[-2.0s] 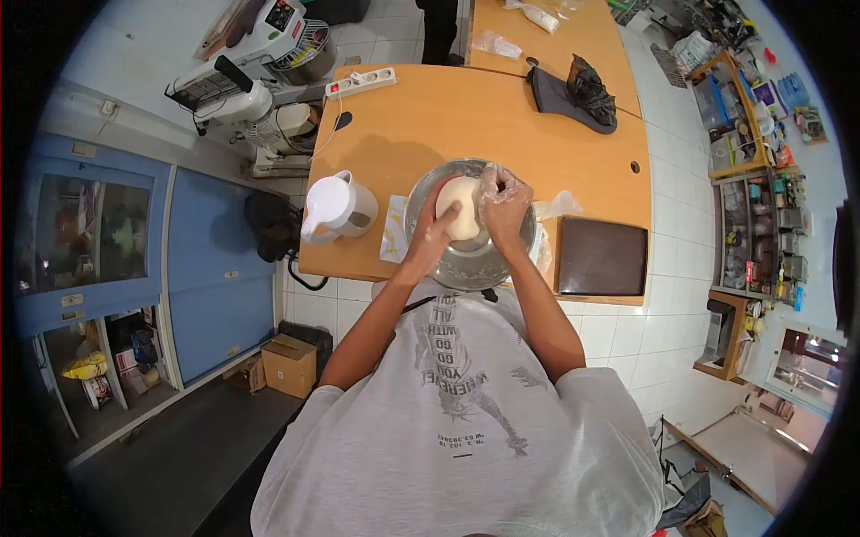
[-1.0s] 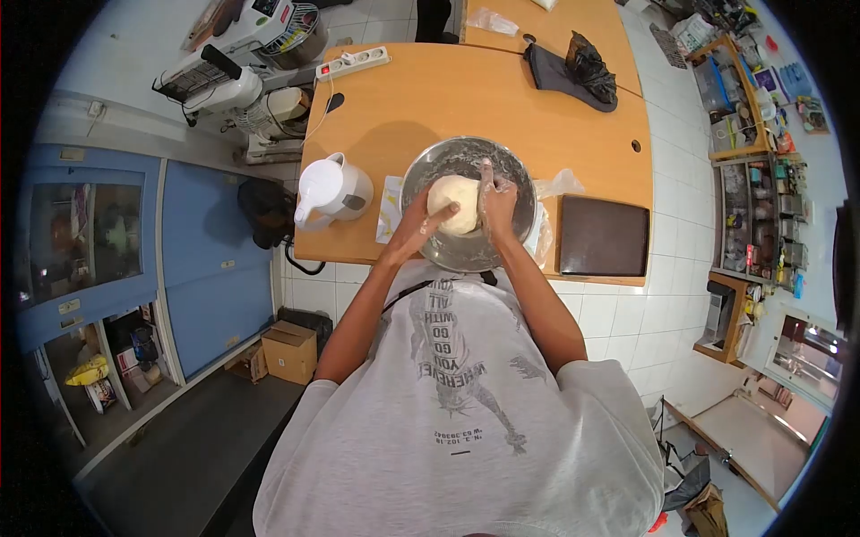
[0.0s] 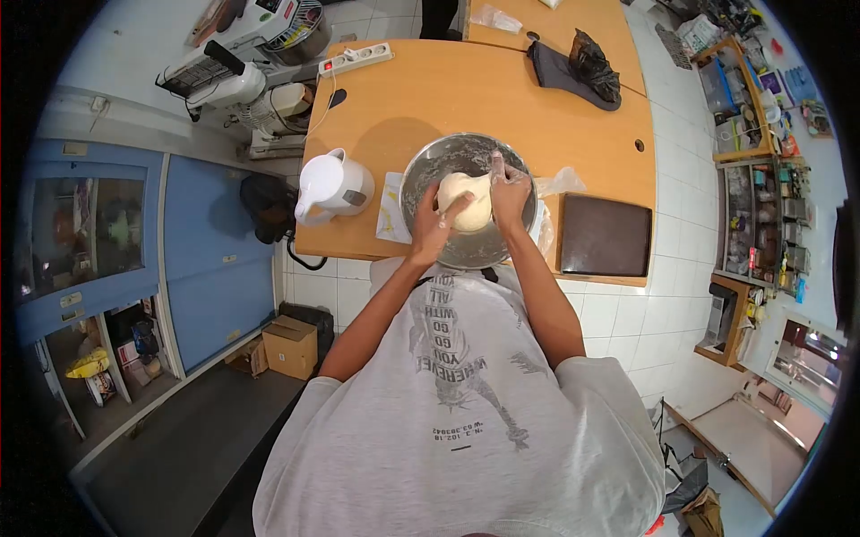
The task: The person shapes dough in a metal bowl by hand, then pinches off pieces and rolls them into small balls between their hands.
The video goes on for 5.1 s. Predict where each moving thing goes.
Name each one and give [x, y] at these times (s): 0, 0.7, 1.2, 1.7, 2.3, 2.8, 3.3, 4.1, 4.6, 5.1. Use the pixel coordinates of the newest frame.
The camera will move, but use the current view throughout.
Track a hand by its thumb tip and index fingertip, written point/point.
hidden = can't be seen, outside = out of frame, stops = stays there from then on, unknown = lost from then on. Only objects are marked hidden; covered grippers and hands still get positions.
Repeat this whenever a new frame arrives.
large lump of dough: [465, 200] [453, 211] [456, 202] [446, 194] [443, 196] [446, 199] [438, 179] [463, 205] stops
small dough ball: hidden hidden hidden hidden hidden hidden [530, 178] [496, 183] [380, 204] hidden
left hand: [464, 189]/[457, 182] [435, 170]/[466, 181] [466, 195]/[454, 180] [460, 187]/[432, 156] [455, 182]/[447, 175] [441, 186]/[445, 180] [459, 191]/[428, 153] [477, 187]/[454, 151] [377, 182]/[389, 184] [397, 152]/[424, 136]
right hand: [495, 152]/[489, 178] [467, 197]/[463, 174] [482, 160]/[485, 181] [485, 164]/[469, 170] [471, 183]/[470, 179] [487, 171]/[485, 171] [535, 164]/[527, 161] [500, 187]/[496, 166] [455, 222]/[446, 202] [419, 203]/[418, 156]

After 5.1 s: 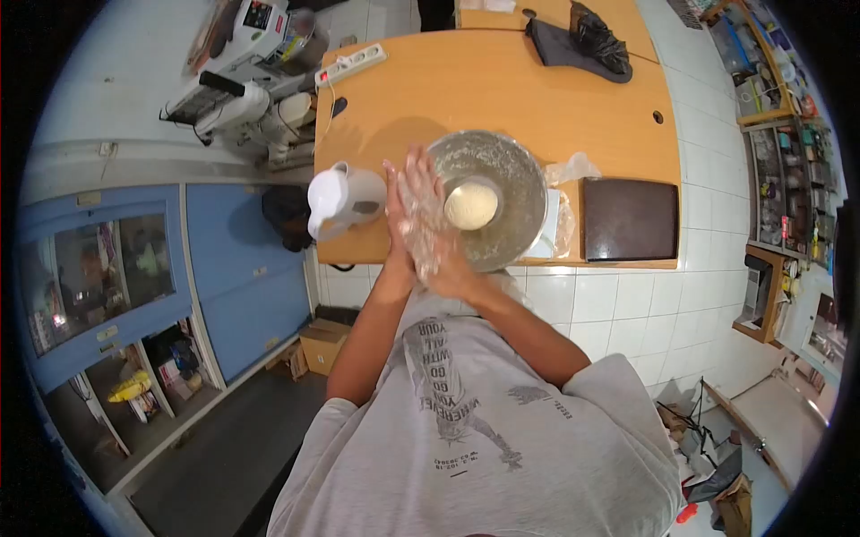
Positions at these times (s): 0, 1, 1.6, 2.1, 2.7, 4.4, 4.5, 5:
left hand: [387, 167]/[415, 144] [280, 150]/[326, 107] [329, 230]/[345, 173] [287, 230]/[328, 168] [373, 177]/[409, 145] unknown
right hand: [406, 225]/[401, 175] [335, 252]/[321, 203] [356, 196]/[376, 148] [345, 227]/[369, 166] [370, 235]/[386, 166] [454, 289]/[443, 233] [469, 274]/[458, 213] [431, 296]/[420, 245]

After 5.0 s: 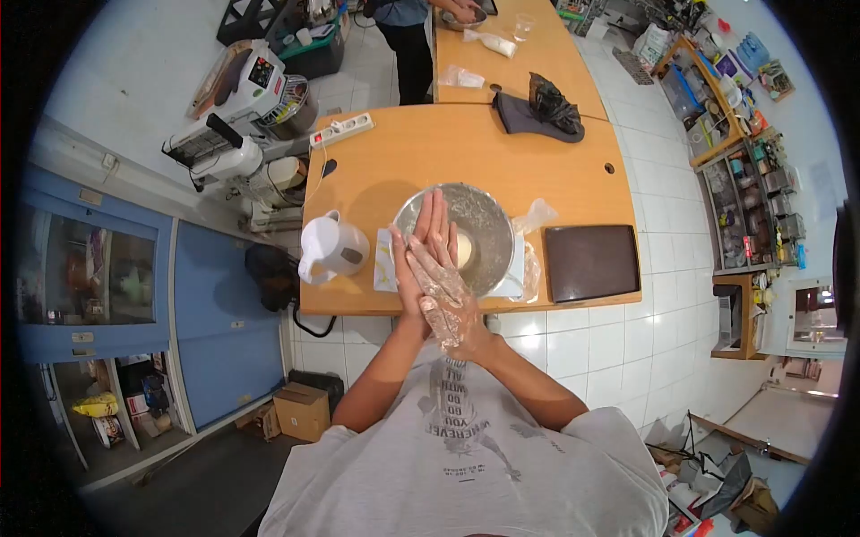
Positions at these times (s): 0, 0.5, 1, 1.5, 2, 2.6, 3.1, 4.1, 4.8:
small dough ball: hidden [438, 265] [440, 261] [427, 279] [426, 297] [420, 281] [425, 282] [412, 268] [421, 280]
left hand: [411, 236]/[437, 204] [413, 220]/[459, 203] [418, 231]/[457, 212] [406, 241]/[437, 263] [415, 267]/[447, 271] [398, 241]/[430, 274] [401, 239]/[434, 268] [392, 246]/[417, 255] [399, 237]/[431, 260]
right hand: [424, 290]/[415, 245] [477, 262]/[473, 233] [447, 273]/[447, 244] [439, 295]/[433, 266] [443, 298]/[435, 280] [437, 303]/[431, 278] [441, 291]/[429, 268] [424, 282]/[420, 259] [437, 286]/[425, 264]

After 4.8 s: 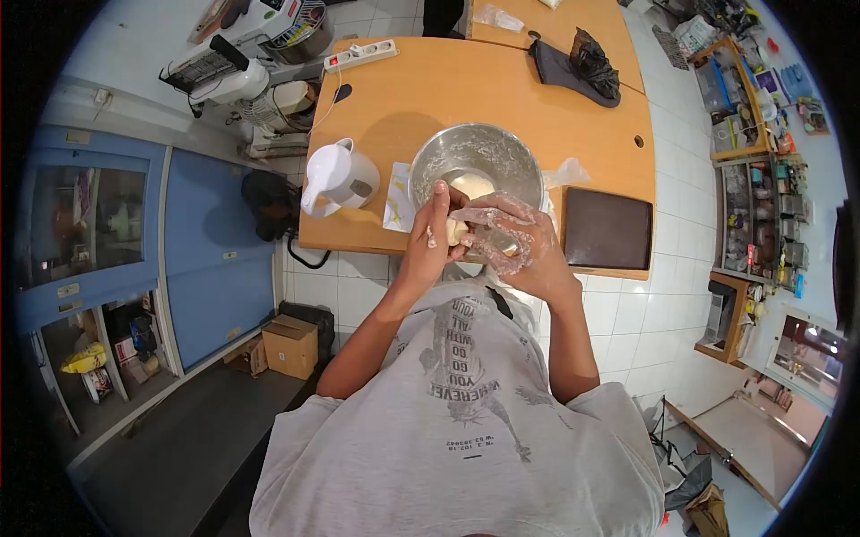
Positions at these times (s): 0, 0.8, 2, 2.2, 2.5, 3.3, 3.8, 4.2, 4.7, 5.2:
small dough ball: [456, 231] [459, 218] [456, 210] [455, 211] [457, 217] [468, 204] [513, 216] [558, 238] [570, 215] [502, 185]
left hand: [436, 179]/[467, 208] [437, 191]/[472, 203] [447, 206]/[455, 192] [447, 205]/[456, 192] [439, 200]/[461, 196] [465, 204]/[468, 185] [497, 203]/[510, 201] [542, 218]/[554, 223] [573, 223]/[561, 197] [492, 180]/[496, 159]
right hand: [474, 241]/[464, 214] [483, 223]/[476, 206] [482, 213]/[472, 193] [480, 210]/[469, 193] [485, 225]/[471, 196] [497, 214]/[488, 191] [541, 214]/[537, 193] [579, 234]/[571, 220] [595, 225]/[592, 203] [531, 185]/[530, 163]

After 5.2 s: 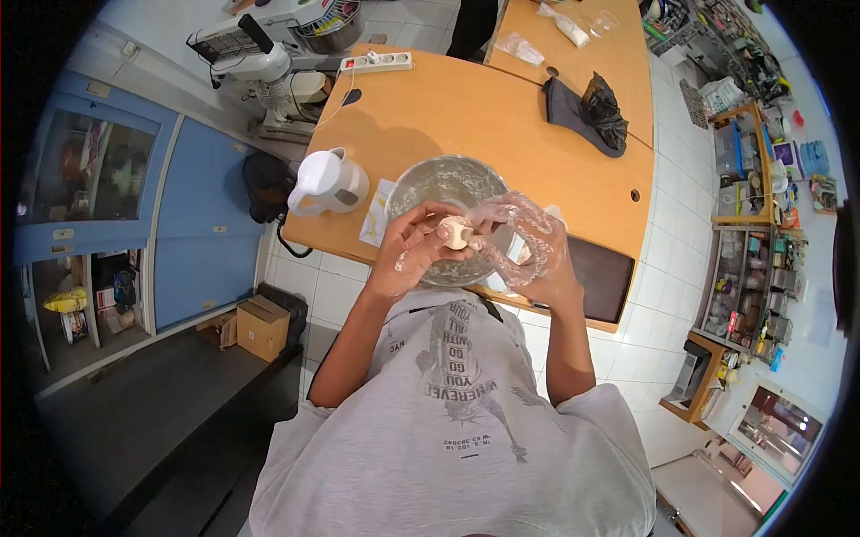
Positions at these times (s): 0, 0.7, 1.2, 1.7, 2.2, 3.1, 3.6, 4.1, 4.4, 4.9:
small dough ball: [454, 234] [349, 181] [327, 173] [334, 174] [342, 175] hidden hidden hidden hidden hidden
left hand: [445, 228]/[457, 205] [350, 188]/[357, 166] [311, 126]/[376, 128] [303, 118]/[372, 111] [327, 119]/[386, 117] [326, 126]/[379, 112] [317, 118]/[374, 96] [346, 162]/[389, 139] [352, 160]/[396, 147] [358, 117]/[422, 107]
right hand: [483, 239]/[483, 218] [369, 191]/[359, 168] [347, 189]/[342, 170] [353, 189]/[351, 166] [354, 189]/[358, 162] [327, 158]/[332, 120] [331, 167]/[336, 126] [356, 153]/[365, 111] [373, 162]/[392, 130] [381, 184]/[398, 144]

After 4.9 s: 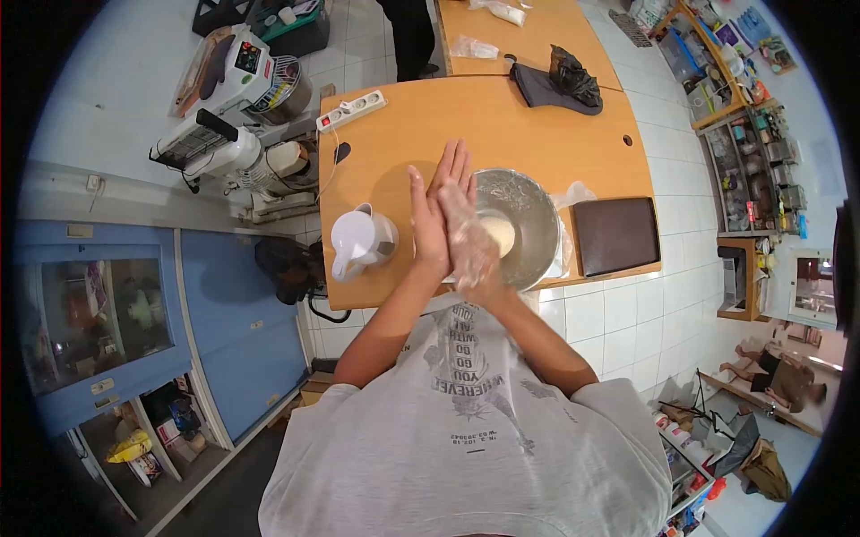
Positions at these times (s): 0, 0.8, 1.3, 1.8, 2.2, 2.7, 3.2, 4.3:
small dough ball: hidden hidden hidden hidden hidden [468, 226] hidden [441, 223]
left hand: [408, 167]/[454, 138] [437, 218]/[471, 173] [428, 169]/[471, 149] [418, 216]/[453, 182] [446, 223]/[478, 174] [438, 177]/[489, 165] [449, 198]/[476, 179] [422, 172]/[469, 157]
right hand: [457, 223]/[453, 181] [457, 230]/[437, 188] [463, 214]/[464, 163] [457, 228]/[434, 189] [469, 198]/[484, 164] [550, 182]/[519, 137] [448, 225]/[437, 185] [455, 242]/[458, 208]

